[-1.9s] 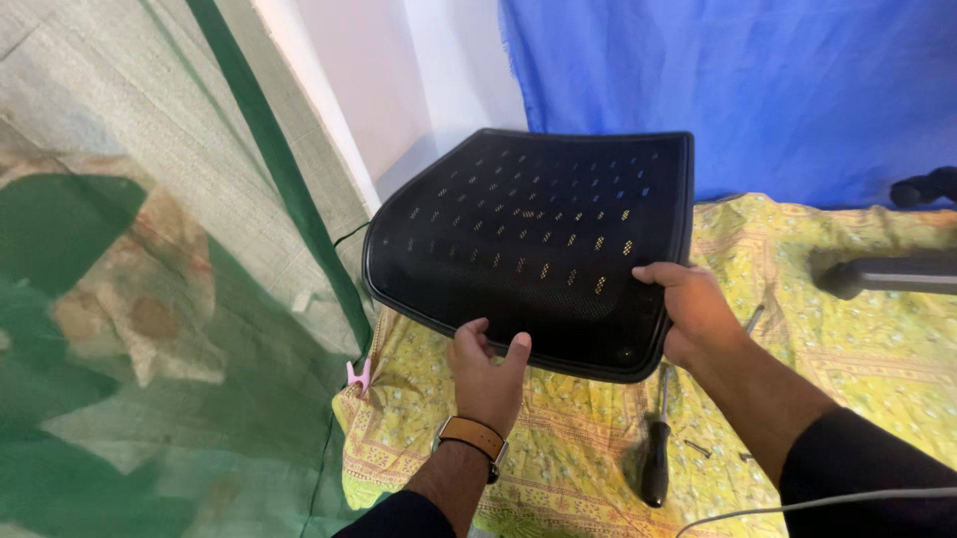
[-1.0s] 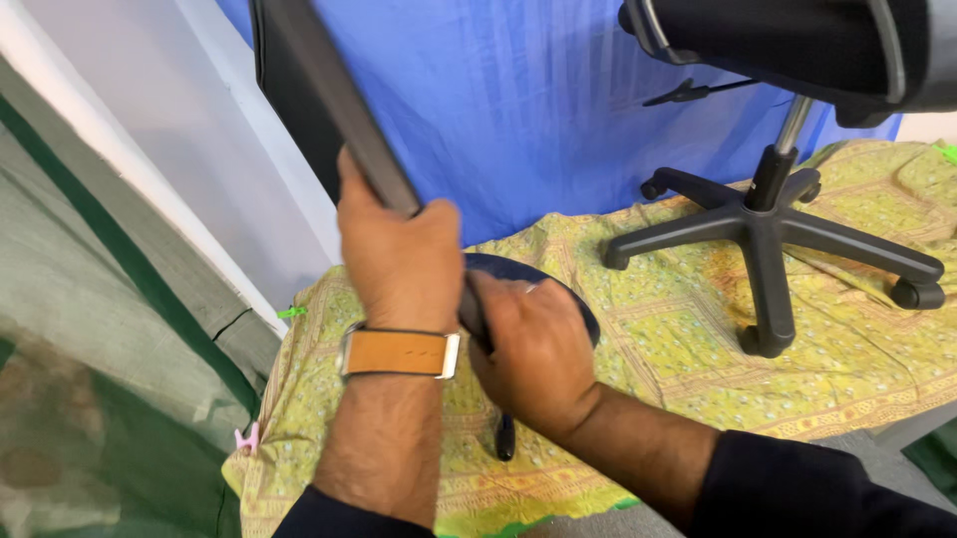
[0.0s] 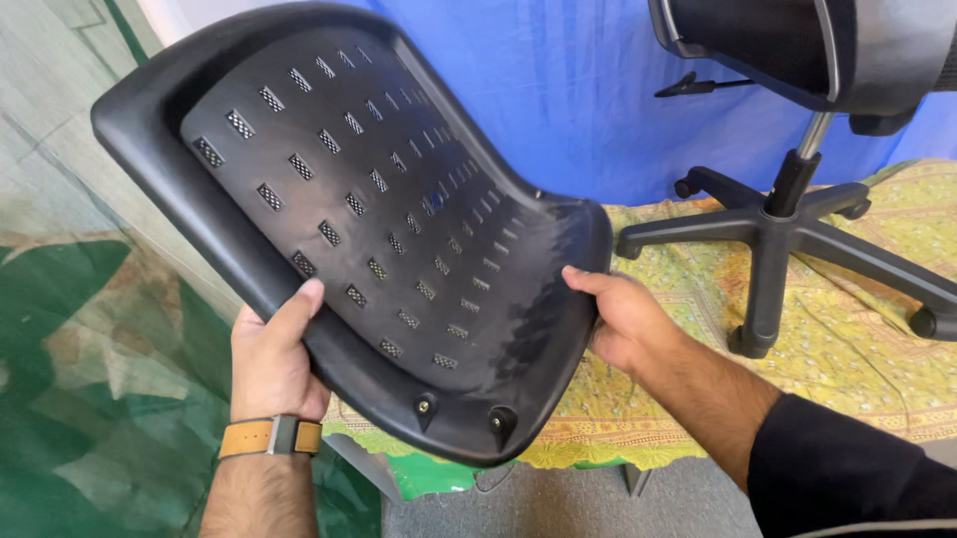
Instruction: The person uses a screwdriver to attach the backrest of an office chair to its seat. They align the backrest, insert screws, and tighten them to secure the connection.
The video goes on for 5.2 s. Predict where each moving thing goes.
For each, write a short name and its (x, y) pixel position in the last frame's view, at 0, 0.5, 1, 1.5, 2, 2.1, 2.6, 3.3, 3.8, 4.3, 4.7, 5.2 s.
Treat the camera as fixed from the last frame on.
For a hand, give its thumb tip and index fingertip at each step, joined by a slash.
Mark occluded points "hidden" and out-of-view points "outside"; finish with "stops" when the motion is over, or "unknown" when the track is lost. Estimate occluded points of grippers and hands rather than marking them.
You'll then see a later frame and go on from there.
black perforated chair backrest: (381, 232) (364, 176) (344, 183) (367, 193) (379, 158) (378, 144) (456, 97) (775, 58) (899, 51) (938, 29) outside outside
small metal screw: (559, 367) (559, 367) (566, 334) (573, 299) (581, 261) (598, 222) hidden hidden hidden hidden hidden hidden
left hand: (317, 290)/(306, 267) (301, 248)/(287, 233) (294, 244)/(277, 231) (322, 243)/(312, 235) (328, 222)/(314, 209) (326, 215)/(312, 197) (383, 187)/(365, 162) (670, 96)/(644, 58) (817, 32)/(792, 3) (817, 8)/outside outside outside
right hand: (571, 270)/(556, 271) (565, 237)/(549, 238) (593, 365)/(595, 363) (596, 362)/(602, 359) (589, 271)/(583, 274) (603, 233)/(596, 237) (722, 131)/(759, 124) outside outside outside outside outside

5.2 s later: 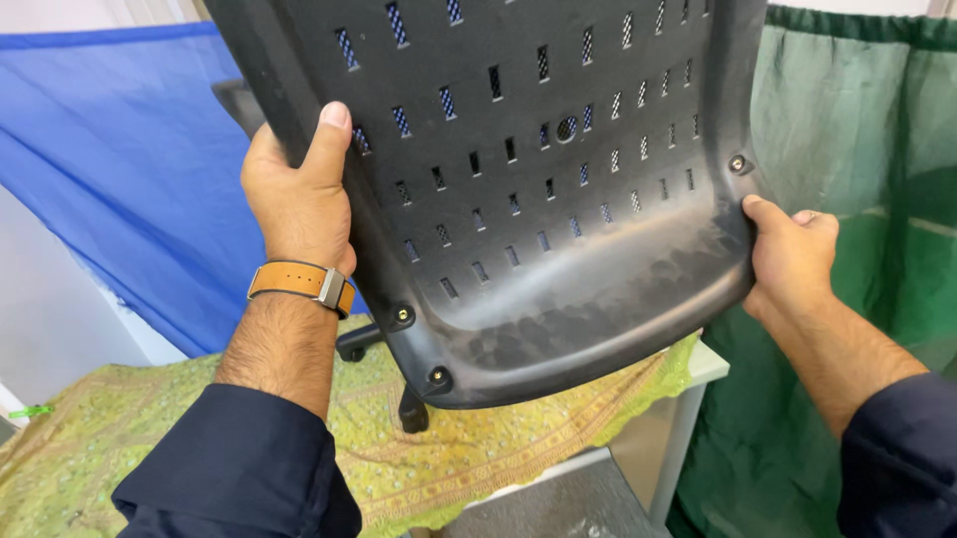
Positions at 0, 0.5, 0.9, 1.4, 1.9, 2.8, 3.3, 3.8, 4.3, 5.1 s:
black perforated chair backrest: (531, 127) (567, 17) outside outside outside outside outside outside outside outside
left hand: (336, 111)/(329, 103) outside outside (428, 77)/(398, 31) outside outside outside outside outside outside
right hand: (753, 195)/(789, 206) (748, 108)/(796, 103) (732, 82)/(737, 94) (752, 65)/(730, 94) outside outside outside outside outside outside

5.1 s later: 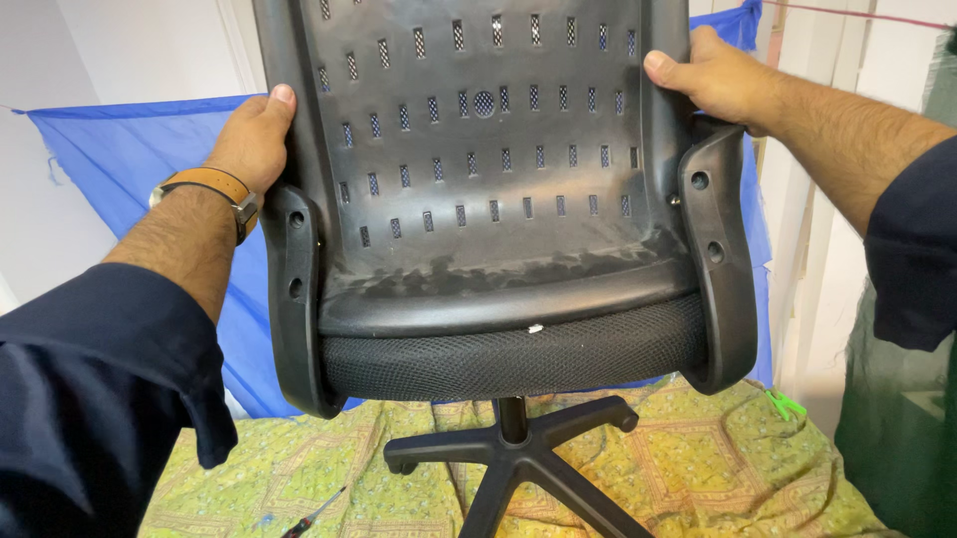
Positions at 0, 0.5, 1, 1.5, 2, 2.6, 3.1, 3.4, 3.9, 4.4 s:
black perforated chair backrest: (481, 112) (474, 122) (479, 134) (468, 145) (480, 140) (485, 146) (474, 145) (468, 147) (467, 141) (466, 139)
black wheeled office chair with armrests: (508, 371) (508, 371) (508, 371) (508, 371) (508, 371) (508, 371) (508, 371) (498, 396) stops
left hand: (284, 86)/(290, 104) (260, 64)/(268, 91) (292, 86)/(275, 108) (267, 64)/(254, 85) (575, 299)/(541, 231) (601, 346)/(609, 291) (305, 256)/(285, 258) (279, 231)/(322, 241) (280, 243)/(311, 240) (273, 246)/(306, 240)
right hand: (646, 62)/(675, 50) (657, 37)/(671, 52) (648, 63)/(664, 53) (658, 66)/(671, 80) (649, 84)/(660, 79) (636, 128)/(644, 97) (652, 109)/(645, 116) (647, 111)/(640, 110) (640, 94)/(651, 88) (637, 79)/(639, 79)

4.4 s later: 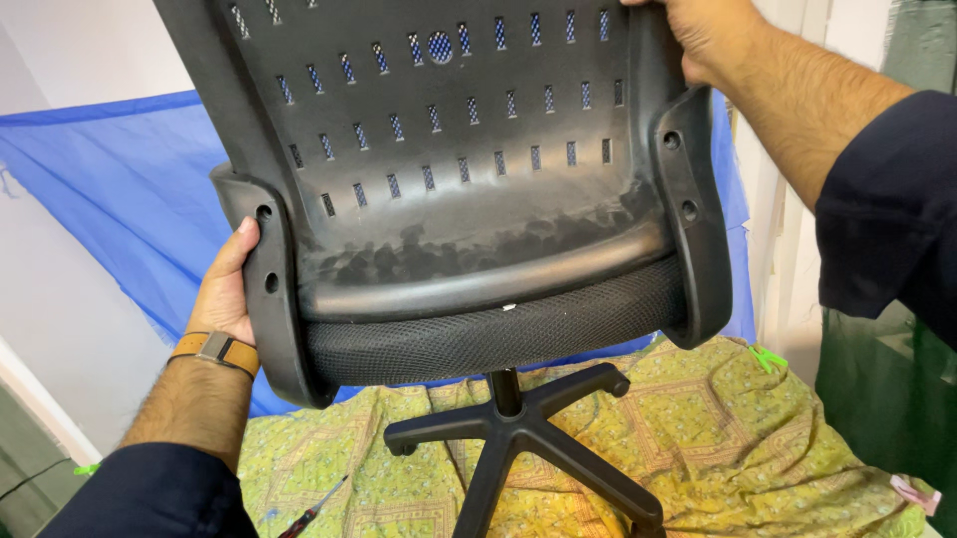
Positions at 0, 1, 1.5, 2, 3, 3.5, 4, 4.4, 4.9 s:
black perforated chair backrest: (444, 82) (448, 65) (448, 65) (448, 65) (448, 65) (448, 65) (448, 65) (458, 52) outside
black wheeled office chair with armrests: (498, 347) (507, 343) (504, 338) (503, 332) (502, 330) (512, 335) (476, 345) (528, 317) (542, 313)
left hand: (252, 222)/(286, 212) (251, 216)/(284, 205) (251, 214)/(287, 206) (266, 222)/(289, 222) (264, 221)/(289, 220) (322, 236)/(272, 232) (514, 285)/(544, 296) (674, 140)/(702, 48) (682, 131)/(670, 40)
right hand: outside (686, 145)/(660, 162) (681, 149)/(679, 150) (684, 147)/(654, 164) (685, 169)/(675, 175) (691, 174)/(702, 176) (694, 172)/(708, 176) (702, 167)/(724, 170) (703, 166)/(727, 177)

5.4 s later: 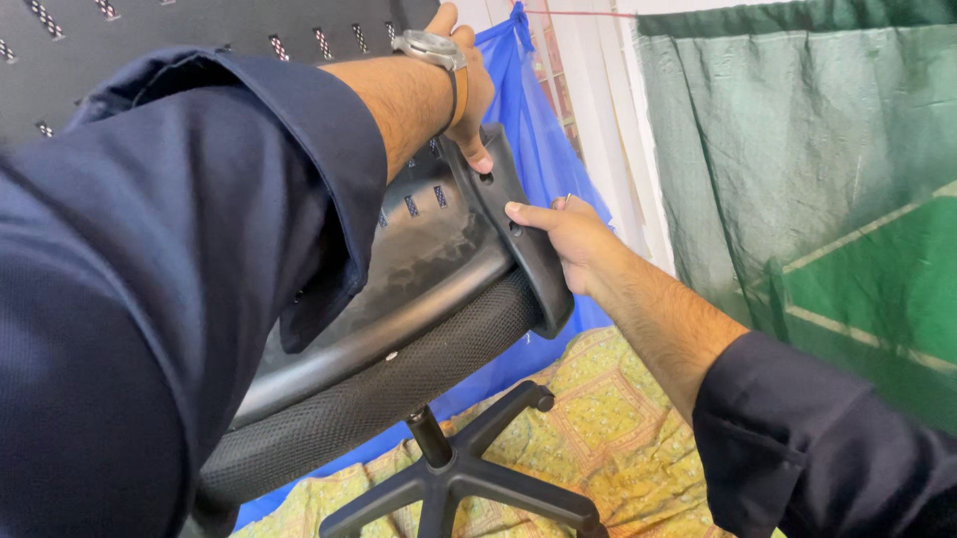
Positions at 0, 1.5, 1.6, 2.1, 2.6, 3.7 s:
black perforated chair backrest: (299, 45) (362, 186) (363, 177) (362, 190) (366, 189) (380, 188)
small metal screw: hidden hidden hidden (563, 208) (520, 172) (482, 169)
right hand: (511, 205)/(539, 208) (515, 203)/(537, 219) (513, 206)/(529, 224) (549, 192)/(548, 213) (509, 179)/(515, 170) (485, 175)/(493, 167)

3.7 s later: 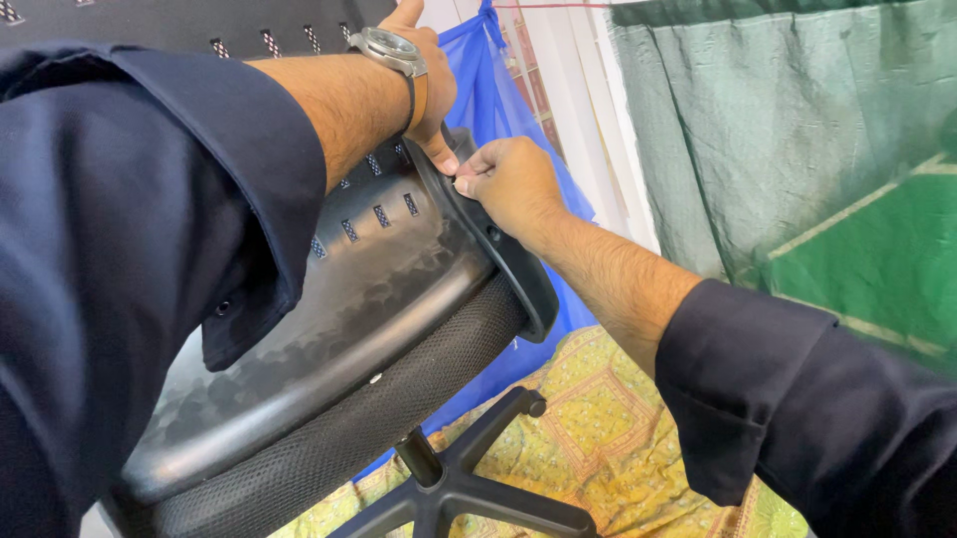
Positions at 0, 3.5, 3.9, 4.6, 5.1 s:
black perforated chair backrest: (351, 202) (375, 218) (125, 75) (70, 64) (101, 84)
black wheeled office chair with armrests: (398, 403) (372, 413) (360, 429) (356, 420) (365, 427)
left hand: (452, 180)/(409, 108) (418, 180)/(387, 80) (424, 188)/(395, 93) (419, 191)/(406, 94) (423, 195)/(409, 96)
right hand: (459, 185)/(467, 175) (447, 140)/(439, 120) (435, 157)/(422, 108) (441, 199)/(426, 120) (442, 197)/(432, 122)

